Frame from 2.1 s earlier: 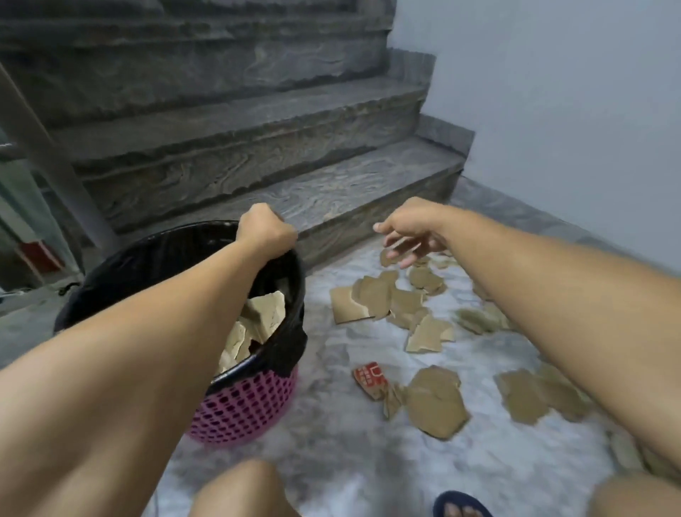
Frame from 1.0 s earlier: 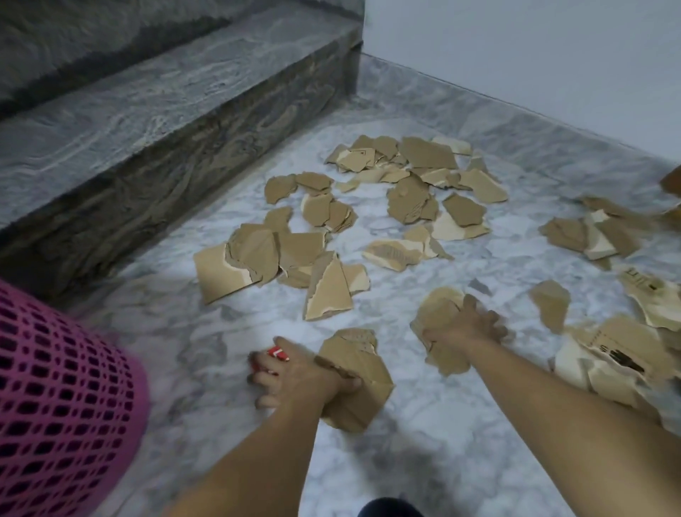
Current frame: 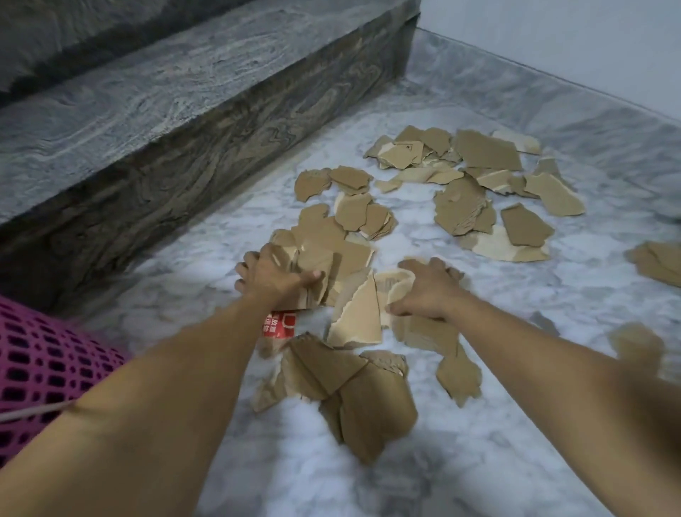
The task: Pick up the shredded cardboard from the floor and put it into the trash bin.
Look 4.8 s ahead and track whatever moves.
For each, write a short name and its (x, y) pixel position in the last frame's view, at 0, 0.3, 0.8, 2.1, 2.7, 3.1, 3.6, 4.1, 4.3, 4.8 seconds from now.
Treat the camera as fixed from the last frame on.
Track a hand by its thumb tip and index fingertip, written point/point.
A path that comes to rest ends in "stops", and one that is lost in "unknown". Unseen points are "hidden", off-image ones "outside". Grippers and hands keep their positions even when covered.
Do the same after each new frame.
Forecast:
large bunch of cardboard scraps: (346, 298) (358, 319) (342, 340) (325, 363) (316, 287) outside outside outside outside hidden
left hand: (319, 268)/(273, 248) (349, 275)/(293, 243) (352, 300)/(327, 241) (304, 327)/(289, 299) (247, 244)/(238, 225) outside outside outside outside (304, 447)/(314, 339)
right hand: (385, 309)/(399, 261) (391, 353)/(418, 297) (368, 387)/(391, 308) (361, 399)/(392, 356) (386, 311)/(416, 277) unknown

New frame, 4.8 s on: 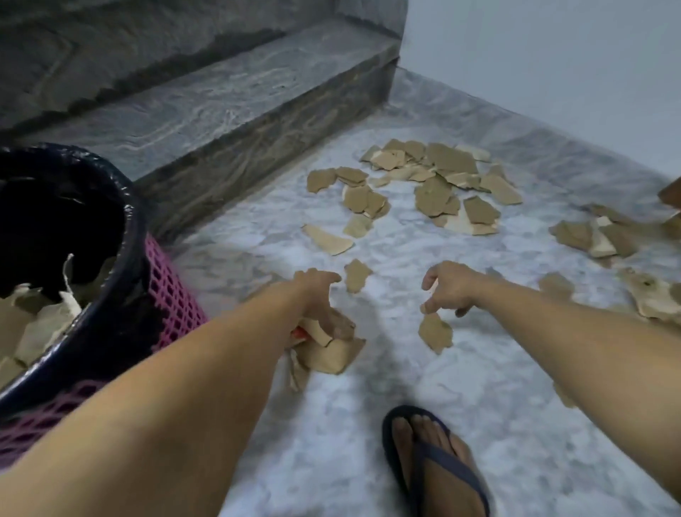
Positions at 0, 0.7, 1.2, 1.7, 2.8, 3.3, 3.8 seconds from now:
handful of cardboard scraps with red print: (319, 341) (300, 318) (295, 316) (310, 277) (323, 281) (321, 281) (314, 269)
handful of cardboard scraps: (364, 200) (364, 200) (353, 278) (361, 227) (368, 245) (374, 267) (364, 266)
left hand: (339, 336)/(338, 276) (325, 332)/(327, 311) (318, 315)/(256, 299) (312, 273)/(297, 255) (321, 284)/(272, 328) (332, 291)/(298, 307) (328, 288)/(311, 286)
right hand: (422, 308)/(430, 292) (383, 292)/(383, 298) (345, 296)/(362, 258) (358, 241)/(367, 217) (345, 254)/(338, 210) (353, 255)/(385, 239) (353, 279)/(364, 259)

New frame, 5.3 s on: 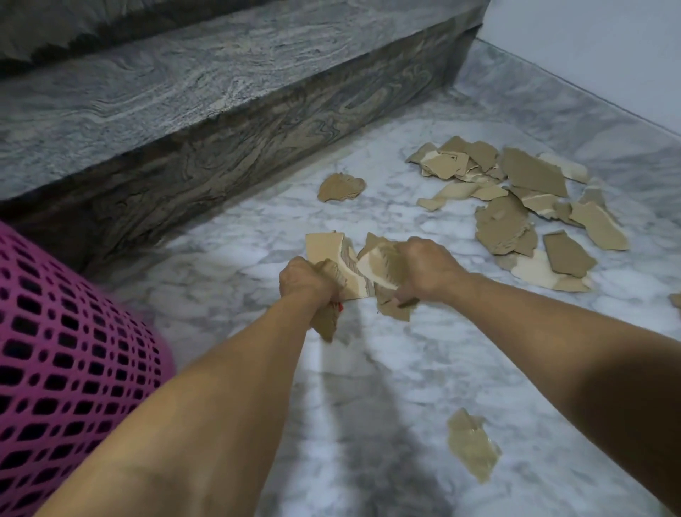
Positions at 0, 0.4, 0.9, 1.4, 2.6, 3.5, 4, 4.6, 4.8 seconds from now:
handful of cardboard scraps with red print: (330, 279) (325, 279) (297, 282) (39, 55) hidden hidden hidden hidden hidden
handful of cardboard scraps: (385, 272) (380, 267) (403, 287) (300, 35) hidden hidden hidden hidden hidden
small handful of cardboard scraps: hidden hidden hidden (340, 273) (340, 273) (340, 273) (349, 254) (362, 222) (348, 195)
stack of cardboard scraps: (503, 226) (503, 226) (503, 226) (503, 226) (503, 226) (503, 226) (498, 228) (492, 224) (486, 223)
left hand: (330, 277)/(315, 274) (325, 281)/(310, 281) (304, 289)/(284, 290) (116, 115)/(27, 71) (259, 253)/(207, 234) (384, 346)/(395, 338) (354, 260)/(346, 252) (360, 219)/(352, 210) (356, 200)/(345, 192)
right hand: (394, 303)/(397, 263) (376, 293)/(387, 251) (384, 326)/(410, 294) (200, 114)/(314, 72) (428, 285)/(483, 288) (471, 429)/(476, 403) (485, 245)/(515, 247) (474, 233)/(530, 201) (471, 235)/(527, 215)

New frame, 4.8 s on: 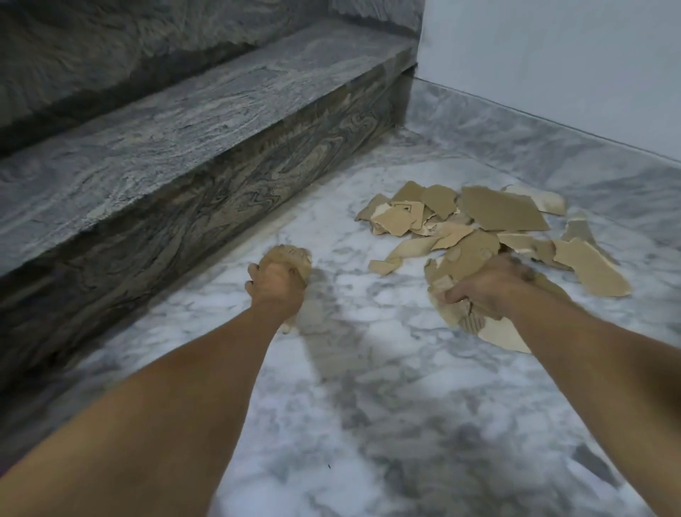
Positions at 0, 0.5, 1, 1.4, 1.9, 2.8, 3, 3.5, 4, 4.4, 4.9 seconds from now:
small handful of cardboard scraps: (287, 272) (311, 279) (310, 300) outside hidden hidden hidden hidden hidden hidden hidden
stack of cardboard scraps: (460, 272) (458, 276) (408, 291) outside hidden hidden hidden hidden hidden hidden hidden
pile of cardboard scraps: (463, 213) (463, 213) (463, 213) (463, 213) (463, 213) (463, 213) (463, 213) (463, 213) (463, 213) (463, 213) (486, 220)
left hand: (297, 276)/(287, 266) (318, 281)/(313, 270) (320, 296)/(314, 275) outside unknown
right hand: (436, 299)/(501, 263) (434, 303)/(475, 273) (389, 350)/(407, 283) outside unknown

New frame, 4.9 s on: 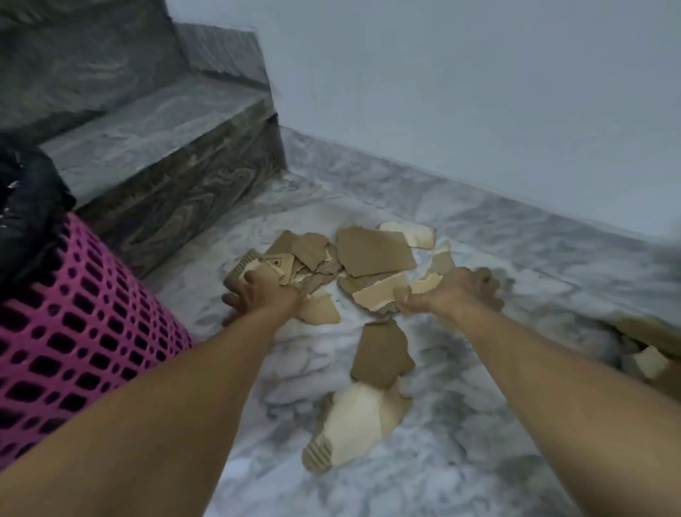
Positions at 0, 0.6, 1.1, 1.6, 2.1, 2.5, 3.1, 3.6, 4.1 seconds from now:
pile of cardboard scraps: (346, 269) (349, 257) (329, 260) (343, 319) (358, 294) outside outside hidden hidden
brown and cream cardboard scraps: (367, 400) (367, 400) (367, 400) (367, 400) (367, 400) (367, 400) (367, 400) (367, 400) (394, 433)
left hand: (300, 287)/(252, 276) (304, 272)/(260, 251) (305, 274)/(263, 245) (312, 332)/(288, 315) (270, 317)/(257, 316) unknown
right hand: (392, 298)/(452, 285) (392, 257)/(409, 248) (347, 262)/(361, 235) (350, 330)/(370, 297) (383, 306)/(402, 271) unknown

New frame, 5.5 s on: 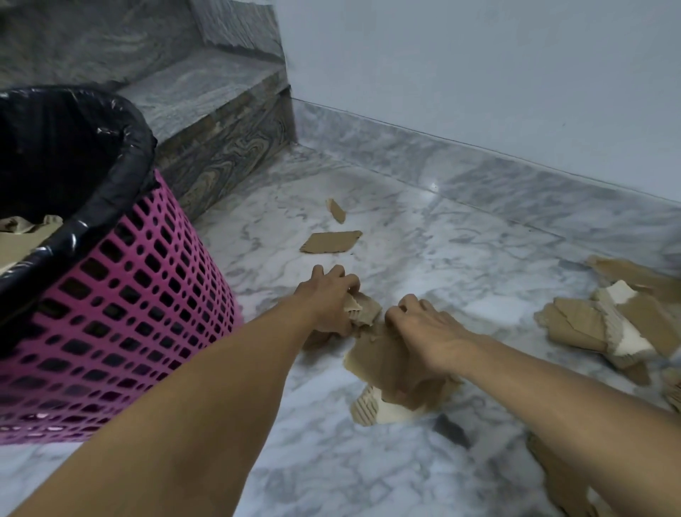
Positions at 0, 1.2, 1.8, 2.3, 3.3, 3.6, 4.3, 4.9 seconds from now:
brown and cream cardboard scraps: (396, 373) (447, 330) (364, 79) (15, 260) hidden hidden hidden hidden
few small cardboard scraps: (351, 312) (354, 292) outside outside hidden hidden hidden hidden
flat brown cardboard scrap: (331, 242) (331, 242) (331, 242) (331, 242) (331, 242) (340, 243) (421, 278) (569, 356)
heap of cardboard scraps: (609, 322) (609, 322) (609, 322) (609, 322) (609, 322) (609, 322) (625, 315) outside
left hand: (353, 330)/(354, 292) (336, 303)/(343, 286) (130, 15)/outside outside (330, 269)/(342, 218) (347, 240)/(350, 204) (430, 285)/(420, 269) (580, 375)/(561, 338)
right hand: (400, 388)/(392, 329) (446, 357)/(447, 324) (340, 96)/(356, 67) outside/(2, 91) (409, 303)/(420, 243) (413, 310)/(411, 238) (528, 284)/(555, 241) (626, 418)/(644, 341)

